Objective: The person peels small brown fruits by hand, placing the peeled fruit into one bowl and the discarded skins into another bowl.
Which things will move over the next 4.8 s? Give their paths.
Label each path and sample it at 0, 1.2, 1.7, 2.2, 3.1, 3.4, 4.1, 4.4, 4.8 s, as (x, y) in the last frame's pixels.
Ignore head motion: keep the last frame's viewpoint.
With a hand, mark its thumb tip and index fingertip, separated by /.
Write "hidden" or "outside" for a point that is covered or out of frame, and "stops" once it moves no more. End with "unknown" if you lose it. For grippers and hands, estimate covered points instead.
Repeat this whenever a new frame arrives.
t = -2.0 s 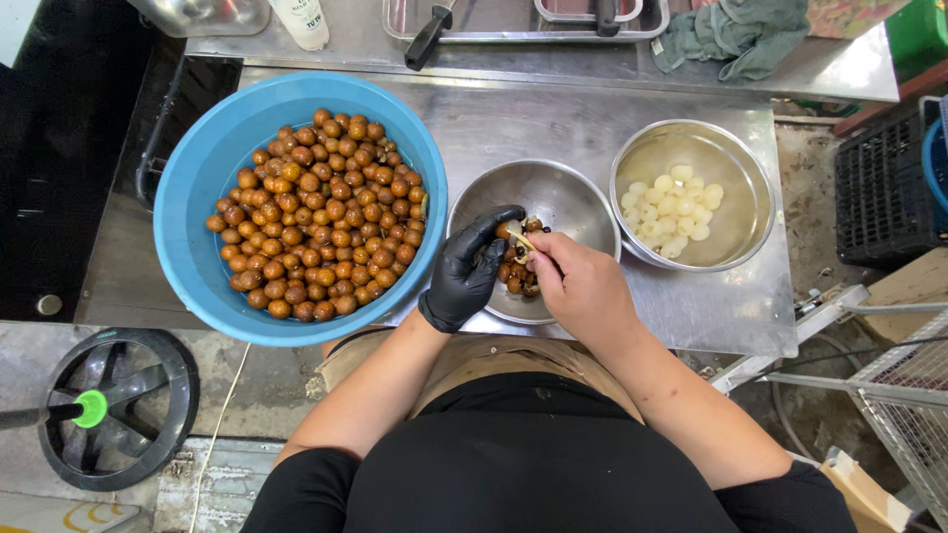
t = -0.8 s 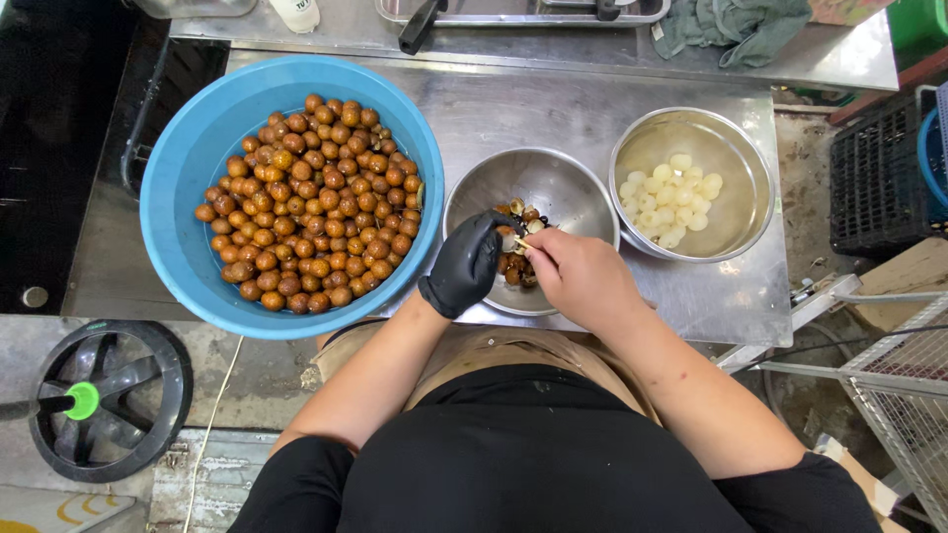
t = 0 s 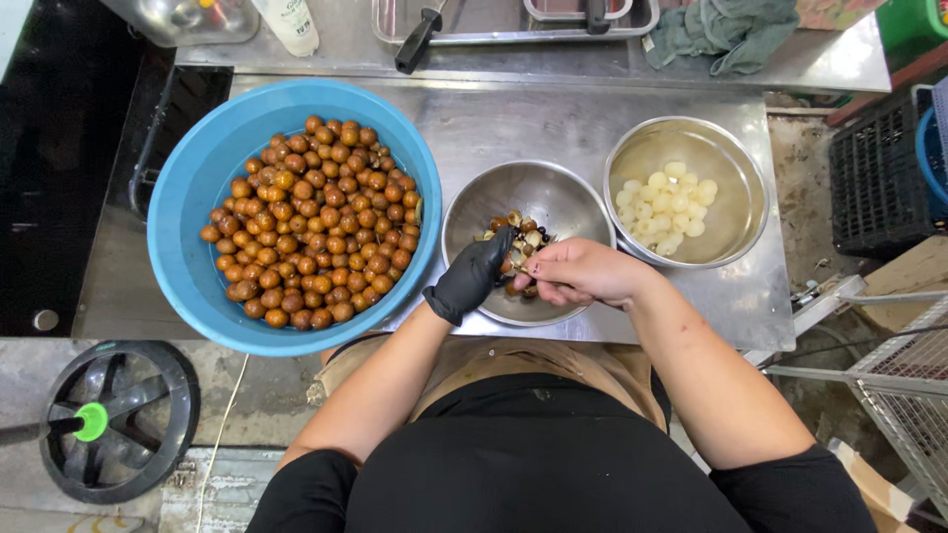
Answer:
thin brass pitting tool: (542, 278) (578, 216) (569, 225) (585, 222) (605, 217) (531, 249) (678, 288) (686, 276) (647, 269)
small brown longan fruit: (514, 256) (488, 213) (524, 230) (546, 241) hidden hidden hidden hidden hidden
small brown longan fruit: hidden hidden hidden hidden hidden (427, 208) (503, 222) (507, 229) (508, 231)
left hand: (508, 243)/(518, 251) (486, 222)/(499, 205) (518, 245)/(516, 209) (538, 264)/(532, 232) (395, 258)/(390, 238) (420, 224)/(426, 183) (489, 236)/(502, 205) (493, 234)/(509, 210) (501, 233)/(512, 215)
right hand: (533, 268)/(520, 287) (546, 228)/(545, 225) (548, 255)/(558, 231) (560, 236)/(556, 227) (605, 226)/(591, 206) (545, 259)/(526, 239) (541, 258)/(511, 213) (543, 258)/(509, 215) (543, 247)/(507, 214)

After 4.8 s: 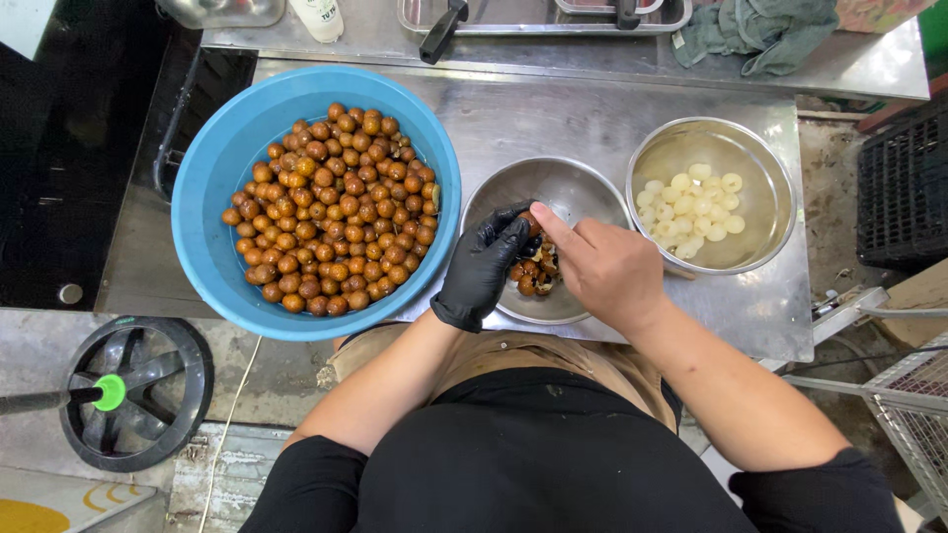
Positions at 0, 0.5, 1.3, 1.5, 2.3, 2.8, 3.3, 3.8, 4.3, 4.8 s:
thin brass pitting tool: (675, 269) (617, 250) (546, 227) (542, 223) (538, 228) (536, 247) (548, 245) stops
small brown longan fruit: (530, 224) (531, 232) (520, 204) (519, 205) (521, 217) (518, 247) (532, 240) (533, 241) (542, 259) (543, 232)
left hand: (523, 226)/(536, 208) (518, 227)/(534, 214) (513, 217)/(519, 186) (514, 221)/(517, 188) (521, 228)/(524, 203) (505, 216)/(531, 238) (522, 241)/(531, 233) (525, 237)/(522, 253) (530, 219)/(547, 236) (528, 216)/(547, 223)
right hand: (566, 242)/(531, 207) (570, 233)/(551, 198) (554, 245)/(551, 235) (549, 241)/(540, 231) (545, 243)/(546, 232) (544, 258)/(554, 255) (554, 255)/(565, 254) (550, 259)/(551, 253) (554, 252)/(546, 271) (552, 244)/(548, 265)

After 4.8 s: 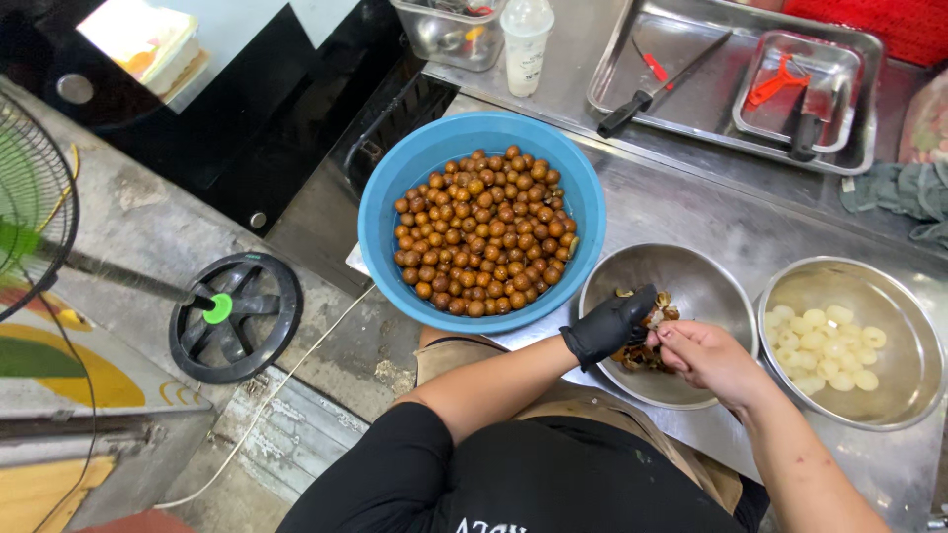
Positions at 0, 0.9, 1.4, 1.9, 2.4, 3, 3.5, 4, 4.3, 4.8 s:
thin brass pitting tool: (661, 332) (658, 333) (679, 337) (694, 333) (709, 320) (697, 332) (735, 330) (707, 350) (692, 352) (897, 344)
small brown longan fruit: (653, 318) (635, 320) (649, 321) (666, 312) (660, 318) (663, 296) (709, 333) (690, 343) (679, 340) hidden
left hand: (644, 299)/(658, 312) (631, 298)/(644, 323) (642, 315)/(649, 307) (662, 329)/(681, 293) (651, 313)/(668, 303) (650, 298)/(660, 287) (689, 336)/(696, 317) (675, 335)/(695, 325) (671, 341)/(684, 329) (574, 283)/(580, 272)
right hand: (665, 330)/(653, 348) (660, 336)/(650, 347) (674, 346)/(660, 341) (676, 328)/(680, 308) (678, 319)/(673, 321) (672, 330)/(678, 321) (713, 330)/(715, 321) (699, 342)/(699, 329) (689, 348)/(687, 332) (873, 359)/(891, 329)

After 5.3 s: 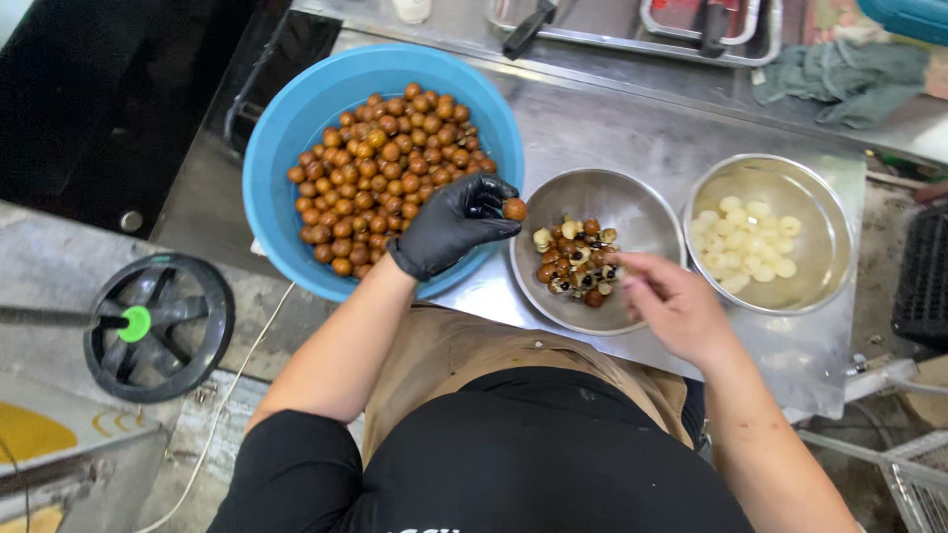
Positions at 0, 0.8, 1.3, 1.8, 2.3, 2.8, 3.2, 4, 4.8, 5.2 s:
thin brass pitting tool: (634, 275) (766, 302) (671, 268) (602, 243) (600, 241) (595, 258) (603, 258) (601, 267) (589, 268) (638, 248)
small brown longan fruit: (514, 209) (580, 234) (565, 256) (578, 223) (584, 227) (573, 256) (581, 253) (581, 266) (576, 257) (592, 245)
left hand: (510, 226)/(513, 198) (564, 241)/(582, 220) (549, 257)/(568, 240) (571, 236)/(585, 204) (577, 244)/(586, 208) (568, 237)/(583, 253) (569, 253)/(587, 234) (580, 248)/(571, 273) (570, 239)/(581, 246) (591, 257)/(600, 233)
right hand: (635, 282)/(620, 254) (613, 265)/(583, 225) (608, 257)/(590, 228) (617, 263)/(612, 247) (607, 256)/(597, 247) (601, 272)/(615, 270) (608, 270)/(618, 269) (603, 276)/(616, 279) (598, 266)/(589, 282) (615, 257)/(613, 244)

